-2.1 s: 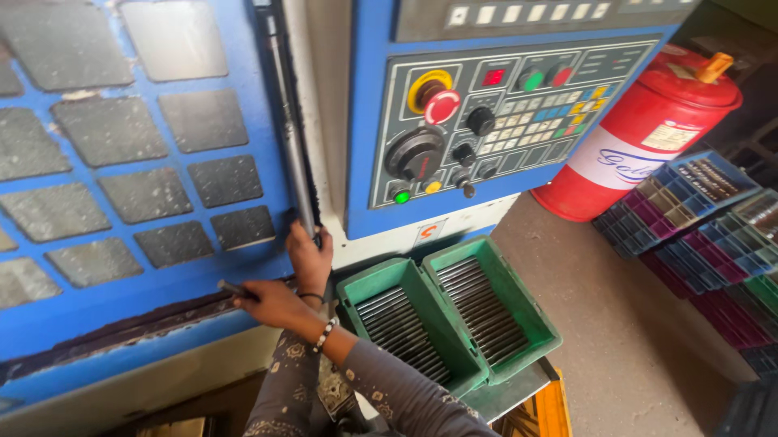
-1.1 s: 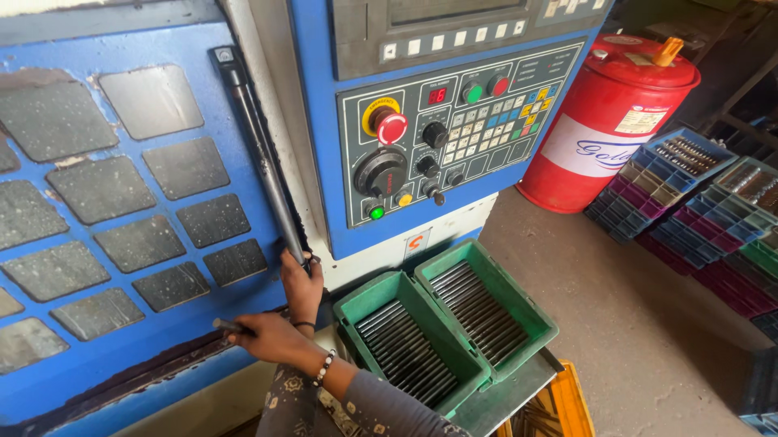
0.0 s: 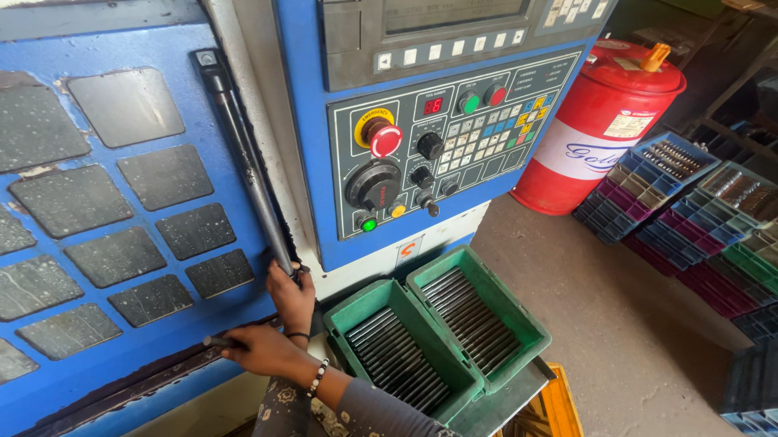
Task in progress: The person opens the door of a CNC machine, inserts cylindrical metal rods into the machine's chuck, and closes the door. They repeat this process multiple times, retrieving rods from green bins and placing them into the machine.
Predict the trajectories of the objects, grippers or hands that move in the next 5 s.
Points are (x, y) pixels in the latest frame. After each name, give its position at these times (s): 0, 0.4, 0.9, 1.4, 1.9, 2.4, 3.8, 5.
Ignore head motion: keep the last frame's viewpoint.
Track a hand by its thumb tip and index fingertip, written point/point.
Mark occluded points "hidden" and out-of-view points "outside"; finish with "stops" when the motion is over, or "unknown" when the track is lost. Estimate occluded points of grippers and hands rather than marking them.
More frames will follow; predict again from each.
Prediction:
blue sliding machine door with window grid: (49, 245) (50, 246) (54, 248) (51, 248) (46, 247) (46, 248) outside outside
cylindrical metal rod: (222, 342) (222, 343) (223, 346) (217, 347) (216, 349) (218, 350) (135, 347) (135, 338)
left hand: (304, 270)/(284, 257) (304, 272)/(287, 259) (306, 272)/(287, 259) (303, 274)/(283, 260) (302, 274)/(281, 259) (302, 273)/(284, 261) (238, 268)/(232, 258) (185, 290)/(147, 265)
right hand: (224, 354)/(225, 348) (224, 357)/(226, 349) (225, 357)/(223, 349) (218, 361)/(217, 351) (218, 362)/(221, 355) (218, 365)/(219, 356) (133, 364)/(136, 362) (126, 317)/(129, 330)

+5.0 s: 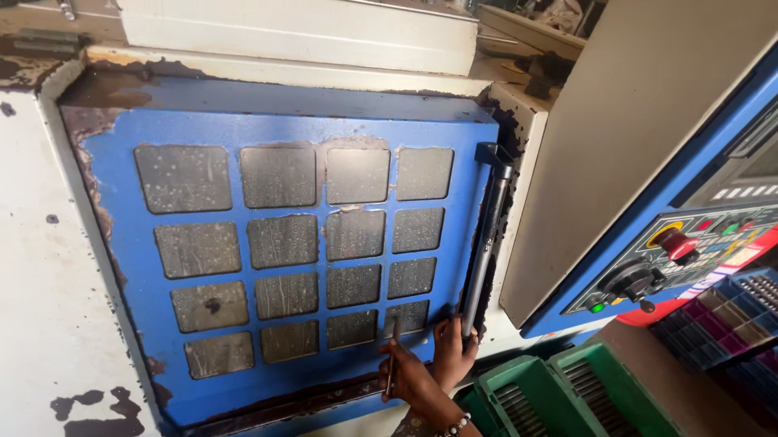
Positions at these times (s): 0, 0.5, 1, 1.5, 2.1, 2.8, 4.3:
blue sliding machine door with window grid: (322, 265) (304, 267) (303, 269) (301, 270) (299, 274) (300, 275) (304, 264)
cylindrical metal rod: (391, 362) (383, 360) (391, 344) (398, 341) (413, 331) (399, 335) (411, 335)
left hand: (480, 333)/(466, 305) (466, 334)/(454, 309) (467, 335)/(462, 318) (470, 331)/(459, 312) (467, 339)/(460, 321) stops
right hand: (392, 342)/(380, 352) (394, 335)/(373, 350) (398, 328)/(377, 340) (402, 326)/(388, 335) (420, 323)/(402, 328) (408, 326)/(396, 345) (415, 330)/(404, 339)

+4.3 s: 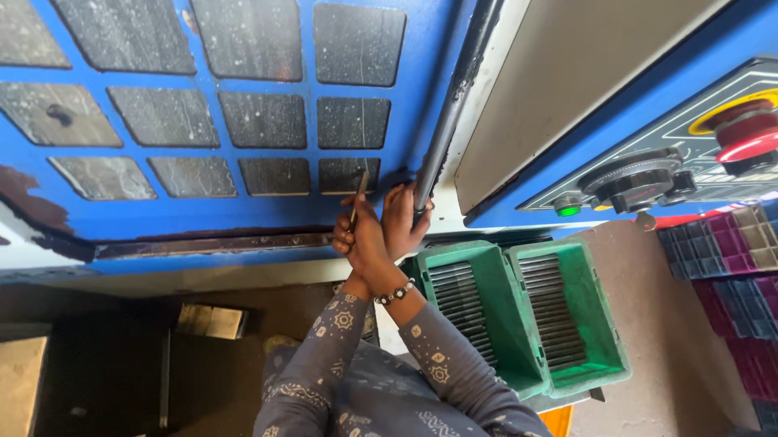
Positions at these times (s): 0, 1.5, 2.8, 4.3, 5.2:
cylindrical metal rod: (357, 200) (361, 204) (367, 196) (370, 222) (366, 225)
left hand: (428, 209)/(424, 193) (432, 212)/(427, 190) (432, 212)/(429, 197) (429, 210)/(415, 190) (340, 245)/(343, 239)
right hand: (363, 195)/(348, 204) (365, 198)/(351, 210) (362, 199)/(353, 206) (384, 212)/(350, 212) (389, 220)/(420, 198)

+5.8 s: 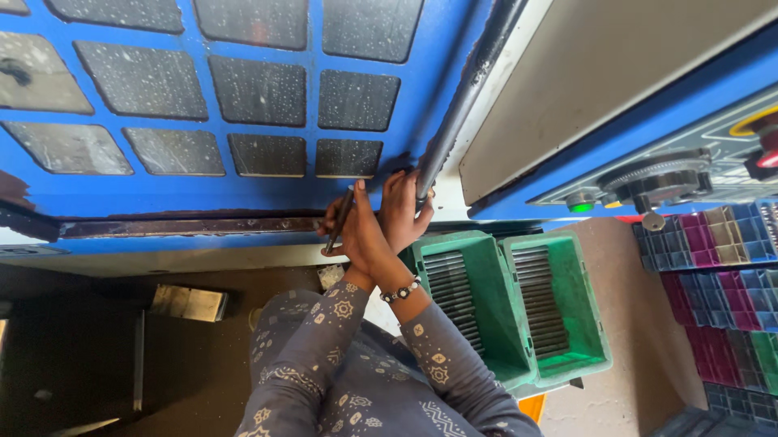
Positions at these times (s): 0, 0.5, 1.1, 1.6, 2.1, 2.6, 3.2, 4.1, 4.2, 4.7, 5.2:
blue sliding machine door with window grid: (194, 45) (195, 50) (194, 51) (193, 53) (199, 58) (195, 57) (198, 58) (205, 54) (202, 52) (192, 48) (177, 56)
cylindrical metal rod: (338, 220) (338, 211) (348, 208) (359, 197) (357, 194) (341, 204) (355, 199) (331, 203) (330, 207) (342, 227) (378, 226)
right hand: (364, 183)/(335, 215) (344, 193)/(333, 197) (356, 186)/(342, 191) (358, 180)/(350, 191) (350, 186)/(346, 200) (339, 189)/(333, 204) (355, 183)/(346, 196) (348, 173)/(324, 179) (350, 174)/(322, 185) (359, 188)/(336, 211) (382, 197)/(373, 234)

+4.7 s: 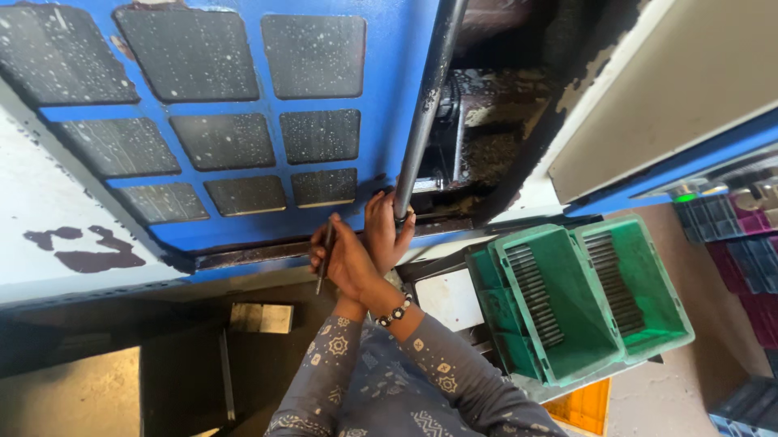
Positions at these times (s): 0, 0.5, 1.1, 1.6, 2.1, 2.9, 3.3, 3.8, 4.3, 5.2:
blue sliding machine door with window grid: (153, 109) (137, 122) (113, 128) (116, 127) (119, 127) (113, 140) (106, 133) (98, 144) (98, 129) (169, 145)
cylindrical metal rod: (325, 256) (352, 257) (379, 205) (296, 137) (311, 133) (287, 104) (292, 92) (292, 97) (294, 98) hidden
cylindrical metal rod: hidden hidden (294, 100) (294, 100) (301, 106) (307, 121) (310, 113) (329, 120) (339, 124) (558, 301)
left hand: (414, 216)/(400, 191) (409, 209)/(395, 197) (276, 200)/(269, 201) (232, 206)/(230, 209) (232, 206)/(233, 212) (230, 211)/(230, 215) (231, 207)/(226, 209) (231, 205)/(238, 215) (233, 210)/(234, 221) (241, 224)/(211, 210)
right hand: (337, 216)/(317, 241) (354, 227)/(348, 265) (379, 158)/(360, 167) (300, 90)/(294, 100) (329, 91)/(313, 103) (294, 88)/(304, 99) (293, 116)/(306, 90) (313, 132)/(310, 98) (323, 129)/(315, 104) (561, 308)/(553, 288)

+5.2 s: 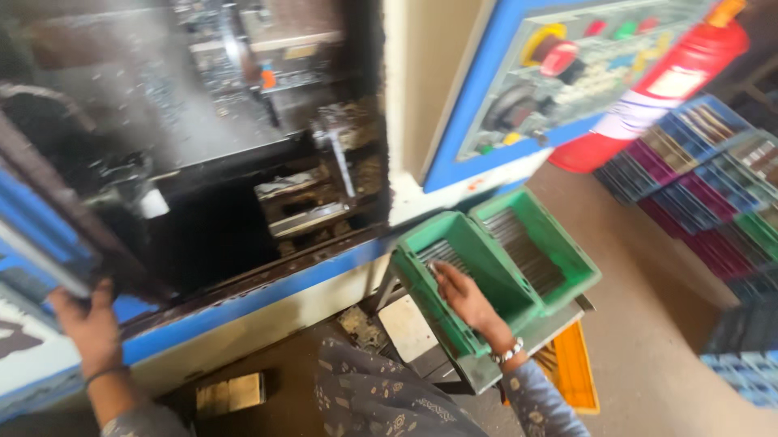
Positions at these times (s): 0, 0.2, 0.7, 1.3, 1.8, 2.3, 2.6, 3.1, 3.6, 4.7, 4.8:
blue sliding machine door with window grid: (36, 237) (80, 258) (157, 268) (148, 147) (88, 301) stops
cylindrical metal rod: (438, 274) (470, 239) (485, 181) (409, 287) (376, 307) outside outside outside outside outside outside
left hand: (104, 287)/(69, 281) (112, 280)/(80, 273) (174, 252)/(165, 248) (317, 216)/(301, 210) (285, 357)/(281, 341) outside outside outside outside outside outside
right hand: (440, 279)/(434, 265) (471, 244)/(474, 211) (480, 185)/(493, 142) (415, 293)/(416, 291) (381, 312)/(383, 305) outside outside outside outside outside outside

